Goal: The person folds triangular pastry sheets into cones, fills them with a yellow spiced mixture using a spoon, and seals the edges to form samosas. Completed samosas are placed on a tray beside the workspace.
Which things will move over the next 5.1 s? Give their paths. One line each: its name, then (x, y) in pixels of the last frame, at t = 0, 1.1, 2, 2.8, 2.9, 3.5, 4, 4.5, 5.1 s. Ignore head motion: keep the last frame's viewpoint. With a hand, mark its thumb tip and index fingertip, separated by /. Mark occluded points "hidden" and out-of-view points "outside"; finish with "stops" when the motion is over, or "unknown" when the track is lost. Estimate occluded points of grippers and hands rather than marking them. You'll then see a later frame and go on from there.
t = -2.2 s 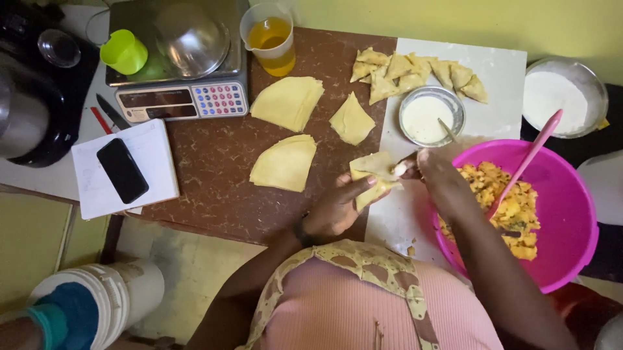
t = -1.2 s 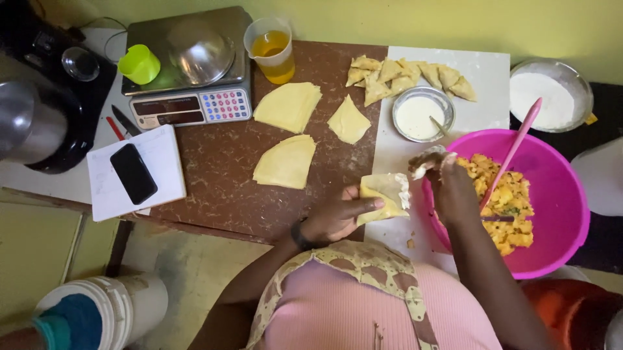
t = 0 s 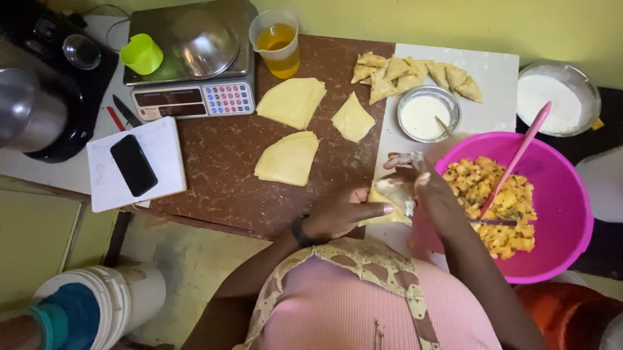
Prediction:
filled pastry samosa: (387, 202) (382, 188) (378, 175) (372, 175) (373, 175) (384, 173) (382, 171) (383, 165) (394, 199)
left hand: (377, 207)/(379, 198) (380, 193)/(384, 180) (368, 174)/(374, 162) (357, 161)/(371, 152) (355, 161)/(369, 152) (381, 187)/(379, 163) (375, 181)/(373, 161) (380, 180)/(372, 163) (395, 208)/(395, 182)
right hand: (432, 178)/(414, 160) (402, 181)/(415, 155) (378, 183)/(398, 158) (369, 190)/(386, 167) (370, 188)/(389, 163) (392, 184)/(417, 150) (393, 179)/(411, 154) (387, 178)/(403, 149) (397, 176)/(388, 170)

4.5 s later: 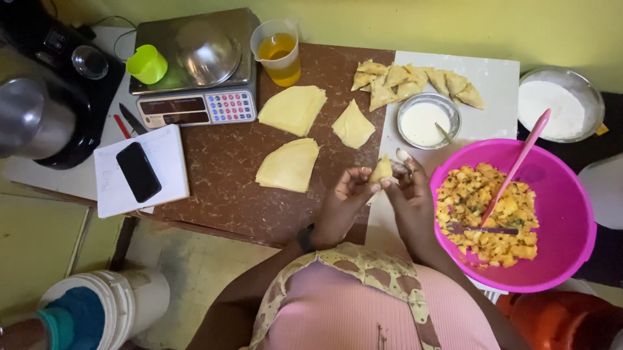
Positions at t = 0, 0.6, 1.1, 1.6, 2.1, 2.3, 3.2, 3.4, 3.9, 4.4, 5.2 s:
filled pastry samosa: (382, 172) (393, 207) (387, 199) (385, 207) (385, 208) (385, 209) (383, 208) (384, 201) (384, 192) stops
left hand: (379, 187)/(371, 171) (394, 216)/(394, 189) (374, 191)/(372, 175) (368, 193)/(374, 181) (367, 192)/(374, 186) (372, 196)/(376, 187) (370, 190)/(370, 181) (365, 187)/(376, 176) (374, 179)/(373, 173) (375, 176)/(374, 174) (371, 172)/(378, 173)
right hand: (386, 185)/(401, 157) (396, 183)/(387, 178) (406, 189)/(395, 175) (405, 191)/(395, 177) (409, 187)/(389, 177) (405, 186)/(390, 174) (414, 194)/(399, 185) (410, 186)/(398, 171) (407, 188)/(400, 167) (397, 187)/(392, 167) (408, 177)/(390, 162)

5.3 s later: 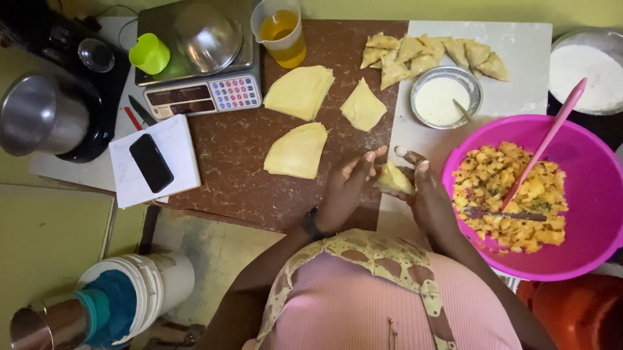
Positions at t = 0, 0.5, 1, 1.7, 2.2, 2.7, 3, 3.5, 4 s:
filled pastry samosa: (393, 178) (392, 177) (392, 171) (346, 68) (349, 59) stops
left hand: (371, 155)/(385, 152) (383, 160)/(387, 158) (381, 171)/(378, 156) (350, 70)/(338, 46) (364, 94)/(371, 90) (349, 102)/(363, 100) (362, 104)/(363, 102) (364, 103)/(366, 102) (354, 117)/(357, 108)
right hand: (428, 162)/(402, 150) (411, 171)/(400, 148) (434, 151)/(424, 136) (486, 138)/(459, 129) (489, 141)/(462, 135) (466, 154)/(443, 138) (464, 160)/(438, 145) (454, 164)/(427, 149) (452, 158)/(425, 144)

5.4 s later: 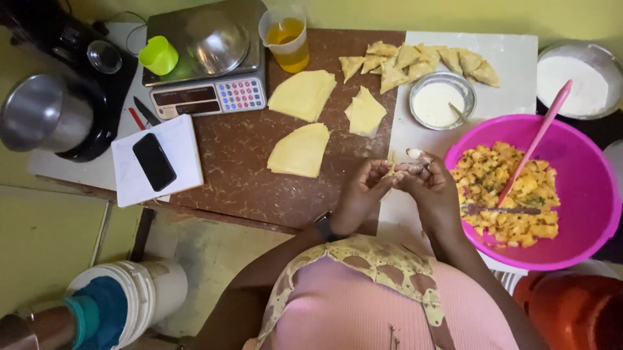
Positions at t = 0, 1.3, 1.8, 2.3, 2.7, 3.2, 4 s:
folded pastry cone: (391, 171) (395, 189) (400, 191) (399, 185) (397, 199) (433, 230) (456, 216)
left hand: (394, 178)/(389, 163) (390, 192)/(386, 181) (391, 189)/(395, 179) (369, 181)/(372, 173) (375, 209)/(379, 176) (438, 244)/(453, 211) (449, 244)/(461, 193)
right hand: (400, 176)/(414, 153) (401, 193)/(408, 171) (405, 192)/(415, 170) (432, 176)/(438, 163) (428, 182)/(428, 161) (465, 193)/(446, 175) (481, 195)/(474, 168)

